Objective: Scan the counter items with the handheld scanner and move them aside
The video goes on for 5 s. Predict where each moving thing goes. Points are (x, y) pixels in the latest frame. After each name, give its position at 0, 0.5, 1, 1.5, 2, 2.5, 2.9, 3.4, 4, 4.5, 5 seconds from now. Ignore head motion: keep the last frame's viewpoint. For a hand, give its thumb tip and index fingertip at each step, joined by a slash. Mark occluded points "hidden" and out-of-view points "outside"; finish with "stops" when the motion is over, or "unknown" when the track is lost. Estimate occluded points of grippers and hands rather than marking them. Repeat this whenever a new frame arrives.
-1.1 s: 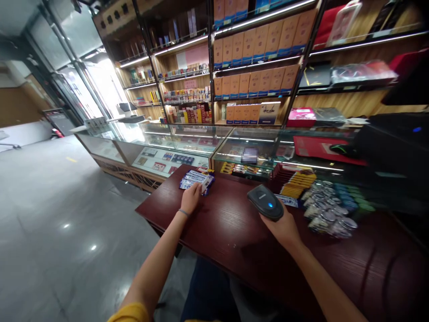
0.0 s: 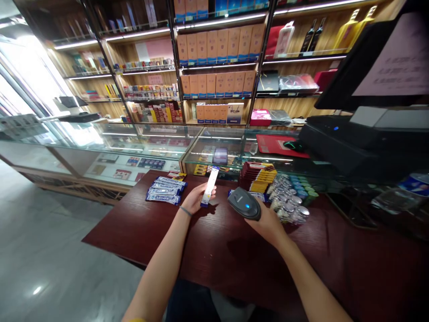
gray handheld barcode scanner: (244, 204) (263, 195) (283, 193) (303, 191) (302, 191) (287, 192) (261, 197) (234, 208) (236, 207) (244, 202) (251, 197)
blue and white stick packet: (210, 185) (213, 185) (255, 198) stops
blue and white stick packet: (163, 199) (163, 199) (163, 199) (163, 199) (163, 199) (163, 199) (163, 199) (163, 199) (166, 200) (187, 177) (215, 185)
left hand: (209, 186)/(213, 184) (215, 187)/(215, 180) (246, 201)/(253, 198) (248, 202)/(256, 198) (248, 203)/(256, 198) (231, 197)/(234, 190) (183, 199)/(185, 192) (158, 203)/(162, 194) (163, 202)/(165, 199) (186, 178)/(189, 177) (213, 183)/(216, 185)
right hand: (246, 215)/(246, 199) (258, 205)/(264, 192) unknown

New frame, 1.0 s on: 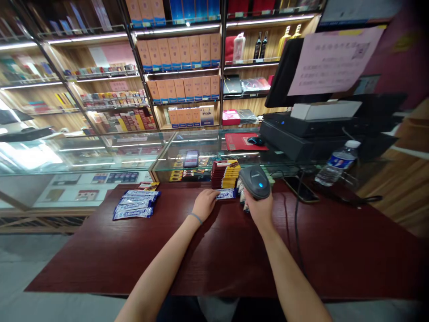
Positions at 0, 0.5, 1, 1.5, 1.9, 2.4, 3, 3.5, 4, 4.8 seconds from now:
gray handheld barcode scanner: (243, 186) (258, 181) (258, 181) (245, 185) (225, 193) (203, 209) (205, 207) (212, 201) (218, 195) (228, 190)
blue and white stick packet: (132, 214) (132, 214) (132, 214) (132, 214) (132, 214) (132, 214) (134, 216) (151, 187) (182, 190) (177, 188)
left hand: (217, 199)/(223, 195) (220, 199)/(226, 194) (220, 200)/(226, 195) (203, 198)/(205, 191) (154, 210)/(156, 202) (127, 220)/(132, 209) (132, 218)/(135, 214) (152, 188)/(157, 186) (183, 188)/(187, 189) (181, 190)/(183, 186)

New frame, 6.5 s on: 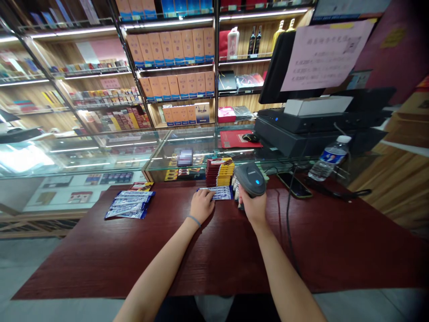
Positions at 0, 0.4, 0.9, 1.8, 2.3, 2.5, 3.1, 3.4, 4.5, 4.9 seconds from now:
gray handheld barcode scanner: (251, 179) (249, 180) (232, 185) (202, 206) (210, 200) (216, 196) (208, 201) (203, 209) (248, 180) (251, 180)
blue and white stick packet: (220, 197) (219, 199) (181, 210) (181, 210) (181, 210) (181, 210) (181, 210) (181, 210) hidden hidden
blue and white stick packet: (125, 214) (125, 214) (125, 214) (128, 215) (126, 195) (153, 188) (166, 198) (163, 198) (216, 198) (219, 198)
left hand: (213, 200)/(215, 193) (214, 201)/(216, 193) (172, 201)/(172, 191) (122, 218)/(125, 211) (129, 198)/(135, 197) (154, 189)/(158, 187) (168, 200)/(172, 197) (167, 200)/(171, 198) (208, 203)/(213, 197) (211, 203)/(218, 197)
right hand: (237, 184)/(243, 182) (237, 185)/(242, 182) (222, 194)/(227, 188) (197, 217)/(201, 201) (203, 211)/(209, 197) (208, 207)/(215, 192) (209, 211)/(210, 193) (205, 220)/(203, 203) (237, 187)/(244, 182) (240, 185)/(249, 177)

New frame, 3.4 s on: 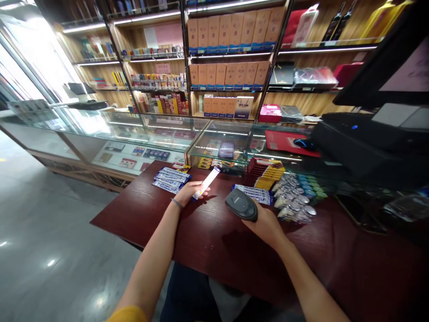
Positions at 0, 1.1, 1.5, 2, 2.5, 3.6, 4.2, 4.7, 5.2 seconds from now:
gray handheld barcode scanner: (241, 205) (307, 191) (312, 192) (311, 192) (293, 192) (245, 201) (246, 200) (263, 196) (256, 196)
blue and white stick packet: (206, 182) (262, 199) (265, 200) (265, 200) (251, 200) stops
blue and white stick packet: (166, 186) (166, 186) (166, 186) (166, 186) (166, 186) (174, 192) (179, 186) (215, 174) (219, 178)
left hand: (206, 186)/(209, 185) (245, 201)/(252, 197) (248, 201)/(256, 198) (246, 203)/(255, 197) (231, 190)/(236, 181) (165, 194)/(166, 186) (171, 190)/(173, 189) (212, 173)/(214, 176) (217, 177)/(218, 178)
right hand: (243, 217)/(242, 200) (291, 194)/(299, 191) (296, 193)/(307, 187) (294, 193)/(304, 188) (277, 196)/(282, 192) (237, 210)/(243, 198) (239, 207)/(246, 197) (254, 203)/(264, 191) (256, 206)/(261, 189)

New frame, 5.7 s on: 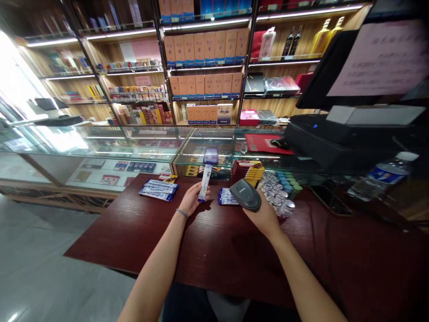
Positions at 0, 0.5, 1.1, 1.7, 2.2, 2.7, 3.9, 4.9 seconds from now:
gray handheld barcode scanner: (245, 195) (283, 187) (283, 188) (282, 188) (267, 191) (253, 194) (222, 209) (232, 203)
blue and white stick packet: (205, 182) (243, 199) (250, 203) (250, 205) (250, 206) (232, 210) (232, 210) hidden
blue and white stick packet: (155, 195) (155, 195) (155, 195) (155, 195) (155, 195) (155, 195) (158, 184) (202, 186)
left hand: (203, 185)/(206, 183) (225, 203)/(229, 195) (231, 207)/(238, 201) (230, 208)/(238, 202) (231, 207)/(236, 198) (185, 189)/(187, 180) (153, 191)/(158, 185) (203, 188)/(205, 186)
right hand: (244, 205)/(248, 191) (270, 193)/(278, 187) stops

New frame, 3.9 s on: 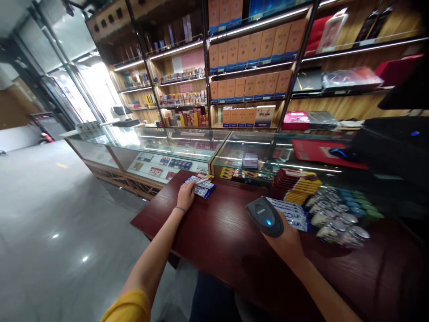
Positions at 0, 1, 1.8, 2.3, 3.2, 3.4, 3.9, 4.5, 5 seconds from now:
gray handheld barcode scanner: (265, 217) (276, 214) (344, 207) (355, 209) (334, 207) (329, 206) (288, 209) (272, 213) (286, 212)
blue and white stick packet: (200, 182) (243, 190) (293, 218) (301, 223) (306, 225) (285, 220) stops
blue and white stick packet: hidden (195, 190) (195, 190) (195, 190) (195, 190) (195, 190) (195, 190) (198, 192) (210, 178)
left hand: (194, 187)/(199, 182) (242, 192)/(245, 191) (267, 217)/(275, 213) (280, 223)/(285, 223) (279, 220)/(283, 213) (264, 210)/(268, 203) (204, 194)/(209, 188) (194, 193)/(199, 190) (212, 177)/(212, 180)
right hand: (263, 224)/(267, 212) (279, 226)/(280, 212) (326, 213)/(344, 205) (333, 212)/(345, 209) unknown

